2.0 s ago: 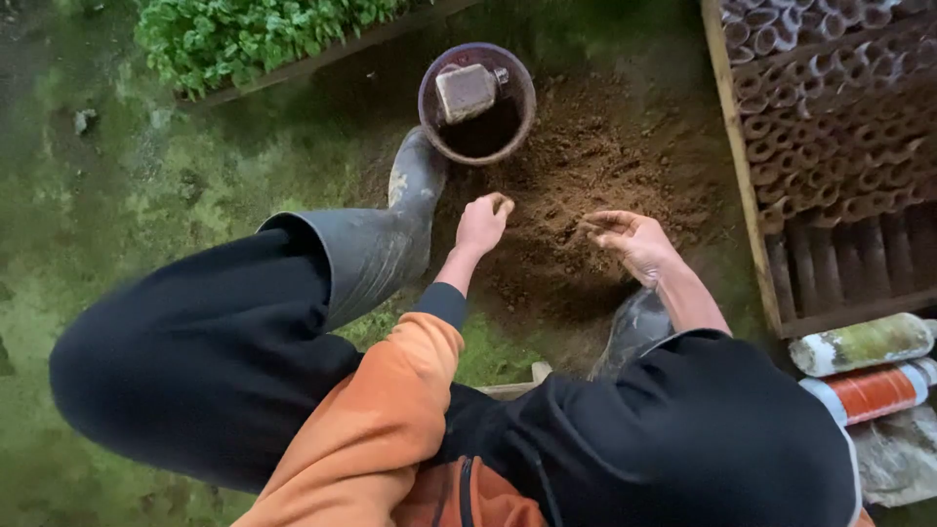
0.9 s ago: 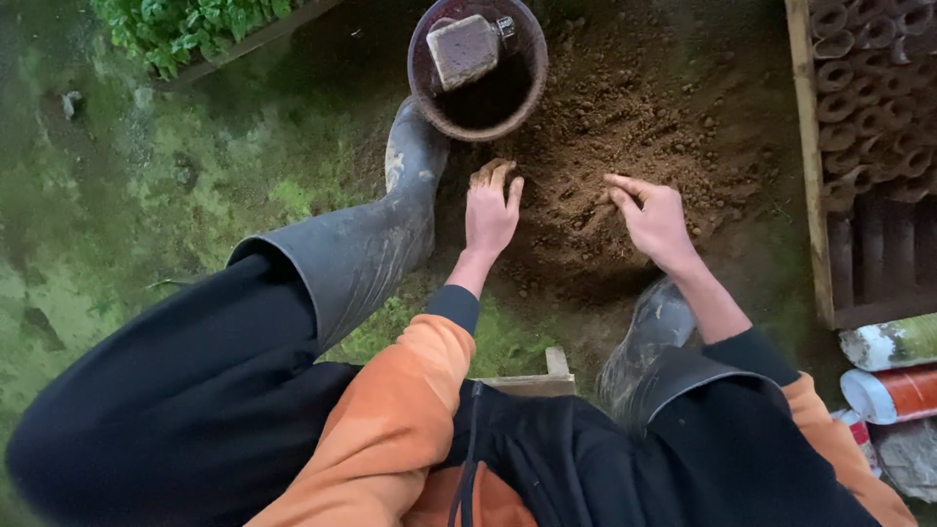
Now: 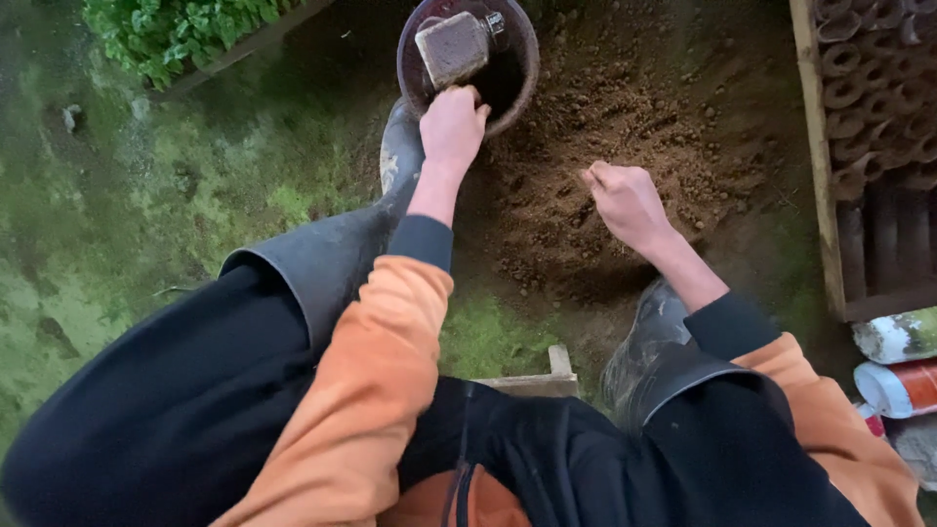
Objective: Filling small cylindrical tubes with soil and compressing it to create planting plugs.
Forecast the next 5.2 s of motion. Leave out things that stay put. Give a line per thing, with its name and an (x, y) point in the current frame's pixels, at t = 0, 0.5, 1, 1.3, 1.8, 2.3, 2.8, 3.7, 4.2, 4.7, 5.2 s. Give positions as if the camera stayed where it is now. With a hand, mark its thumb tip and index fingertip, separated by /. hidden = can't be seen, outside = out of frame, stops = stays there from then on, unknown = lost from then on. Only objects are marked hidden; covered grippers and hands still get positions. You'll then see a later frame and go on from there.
small soil-stained plastic tube: hidden hidden hidden hidden (491, 99) (606, 173) (653, 184) (643, 158) (643, 150) (623, 153) (636, 150)
left hand: (485, 109)/(474, 112) (454, 113)/(466, 106) (453, 107)/(464, 110) (462, 109)/(464, 110) (483, 99)/(485, 94) (596, 164)/(602, 170) (635, 179)/(641, 177) (625, 157)/(635, 147) (621, 161)/(630, 152) (625, 155)/(628, 157) (639, 153)/(641, 132)
right hand: (584, 172)/(606, 198) (588, 170)/(587, 174) (576, 173)/(586, 182) (577, 181)/(577, 157) (581, 195)/(578, 173) (641, 159)/(651, 132) (666, 195)/(685, 181) (639, 170)/(660, 141) (650, 159)/(679, 136) (633, 163)/(637, 162) (631, 169)/(641, 169)

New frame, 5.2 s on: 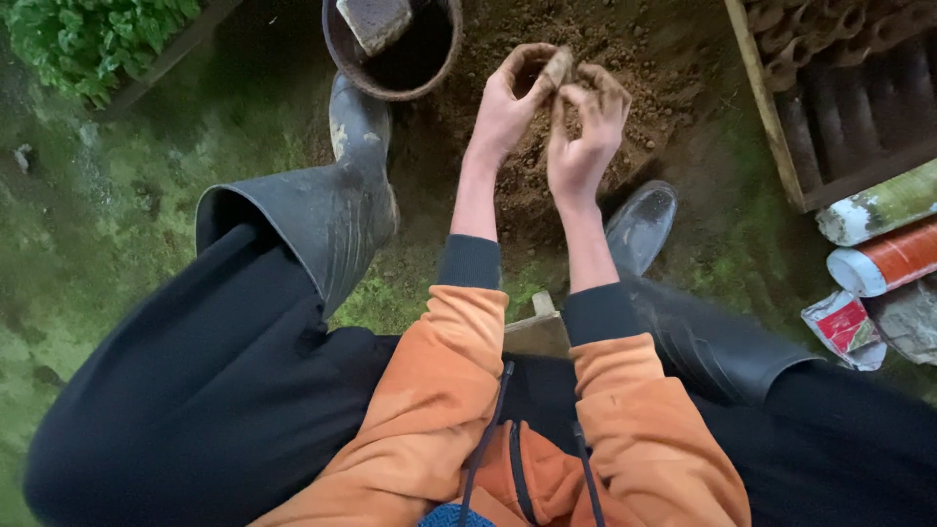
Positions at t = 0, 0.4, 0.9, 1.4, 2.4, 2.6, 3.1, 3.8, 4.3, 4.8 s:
small soil-stained plastic tube: (558, 70) (546, 78) (557, 84) (551, 81) (546, 94) (532, 88) (502, 103) (465, 121) (529, 131) (532, 136)
left hand: (560, 72)/(560, 53) (540, 66)/(548, 59) (545, 89)/(546, 67) (532, 78)/(531, 41) (547, 88)/(528, 35) (536, 89)/(508, 32) unknown
right hand: (557, 91)/(566, 88) (583, 90)/(598, 67) (577, 74)/(576, 75) (574, 77)/(572, 78) (541, 118)/(552, 81) (557, 125)/(567, 86) (523, 109)/(534, 67) (493, 140)/(483, 126) (545, 122)/(536, 106) (547, 145)/(533, 112)

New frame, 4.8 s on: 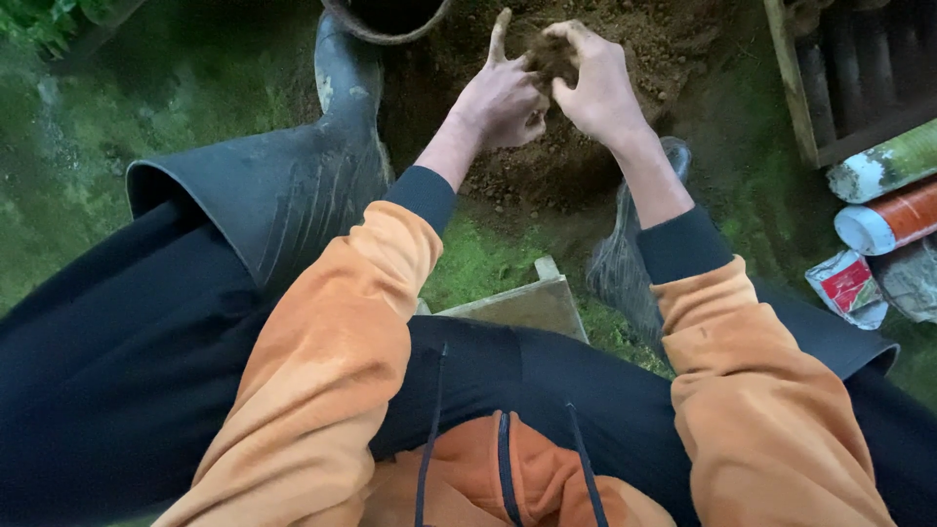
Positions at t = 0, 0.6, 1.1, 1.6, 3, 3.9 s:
small soil-stained plastic tube: (537, 73) (487, 90) (513, 89) (499, 92) (535, 90) (446, 140)
left hand: (540, 116)/(534, 113) (500, 128)/(486, 125) (520, 123)/(511, 125) (515, 129)/(504, 129) (546, 132)/(542, 124) (466, 173)/(454, 170)
right hand: (556, 76)/(543, 36) (534, 112)/(523, 70) (532, 99)/(515, 48) (543, 39)/(517, 4) (564, 101)/(535, 57) (468, 131)/(445, 104)

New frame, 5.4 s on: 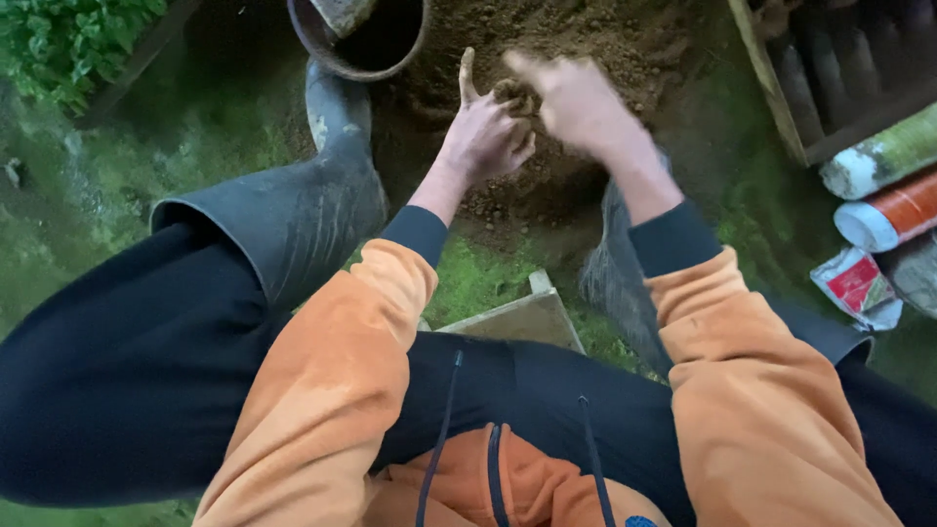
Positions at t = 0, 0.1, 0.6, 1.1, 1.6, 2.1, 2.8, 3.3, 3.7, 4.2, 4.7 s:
small soil-stained plastic tube: (514, 100) (506, 100) (481, 97) (492, 97) (494, 95) (528, 85) (441, 100) (466, 94) (517, 89) (512, 89) (451, 91)
left hand: (533, 129)/(520, 132) (527, 129)/(507, 138) (502, 124)/(486, 130) (516, 129)/(499, 132) (515, 119)/(504, 123) (506, 47)/(542, 60) (433, 75)/(447, 84) (457, 73)/(465, 82) (510, 64)/(523, 69) (507, 65)/(510, 85) (447, 65)/(458, 72)
right hand: (560, 98)/(511, 50) (571, 65)/(530, 16) (497, 65)/(501, 29) (519, 93)/(492, 64) (527, 101)/(505, 60) (535, 84)/(535, 51) (477, 77)/(485, 24) (473, 76)/(464, 60) (509, 106)/(520, 67) (498, 98)/(496, 66) (532, 64)/(523, 54)

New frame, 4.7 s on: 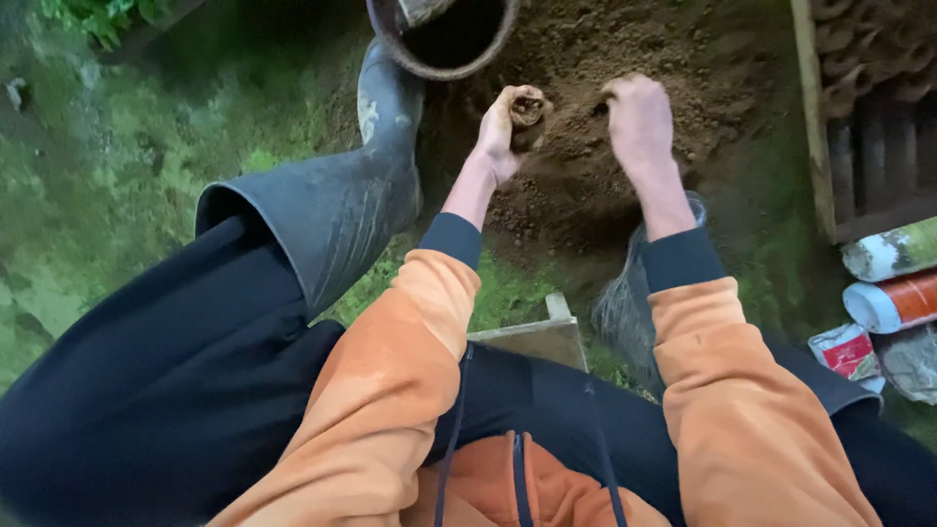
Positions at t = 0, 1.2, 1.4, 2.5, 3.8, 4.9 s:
small soil-stained plastic tube: (526, 114) (589, 117) (580, 100) (578, 110) (578, 101) (571, 87)
left hand: (528, 88)/(537, 97) (598, 84)/(609, 94) (583, 76)/(593, 82) (579, 79)/(591, 93) (566, 77)/(594, 82) (552, 61)/(585, 63)
right hand: (610, 102)/(604, 89) (585, 147)/(590, 104) (630, 115)/(622, 112) (573, 126)/(590, 90) (573, 123)/(584, 101) (562, 115)/(578, 80)

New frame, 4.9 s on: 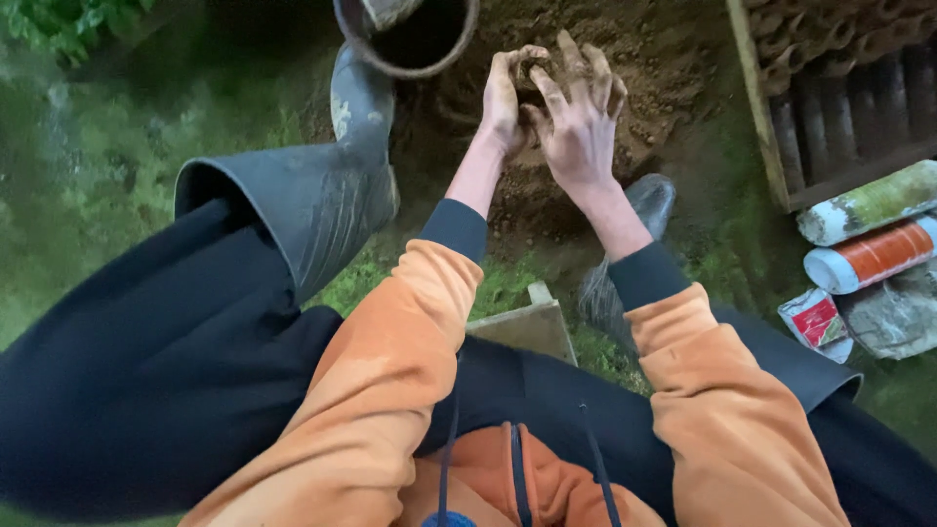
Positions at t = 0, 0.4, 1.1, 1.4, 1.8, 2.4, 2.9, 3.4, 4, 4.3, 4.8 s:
small soil-stained plastic tube: (531, 76) (482, 104) (518, 97) (529, 92) (529, 94) (525, 103) (511, 106) (514, 102) (519, 100) (520, 98) (527, 91)
left hand: (512, 53)/(543, 53) (471, 84)/(487, 84) (514, 75)/(522, 79) (520, 67)/(533, 72) (525, 72)/(535, 76) (515, 82)/(528, 85) (494, 85)/(512, 88) (492, 81)/(513, 81) (498, 71)/(526, 76) (502, 71)/(527, 75) (510, 66)/(534, 74)
right hand: (526, 101)/(537, 65) (545, 101)/(551, 73) (517, 107)/(523, 74) (528, 109)/(526, 82) (544, 90)/(545, 77) (560, 88)/(561, 90) (581, 89)/(576, 93) (570, 86)/(575, 88) (562, 104)/(512, 71) (550, 104)/(517, 76) (556, 104)/(523, 77)

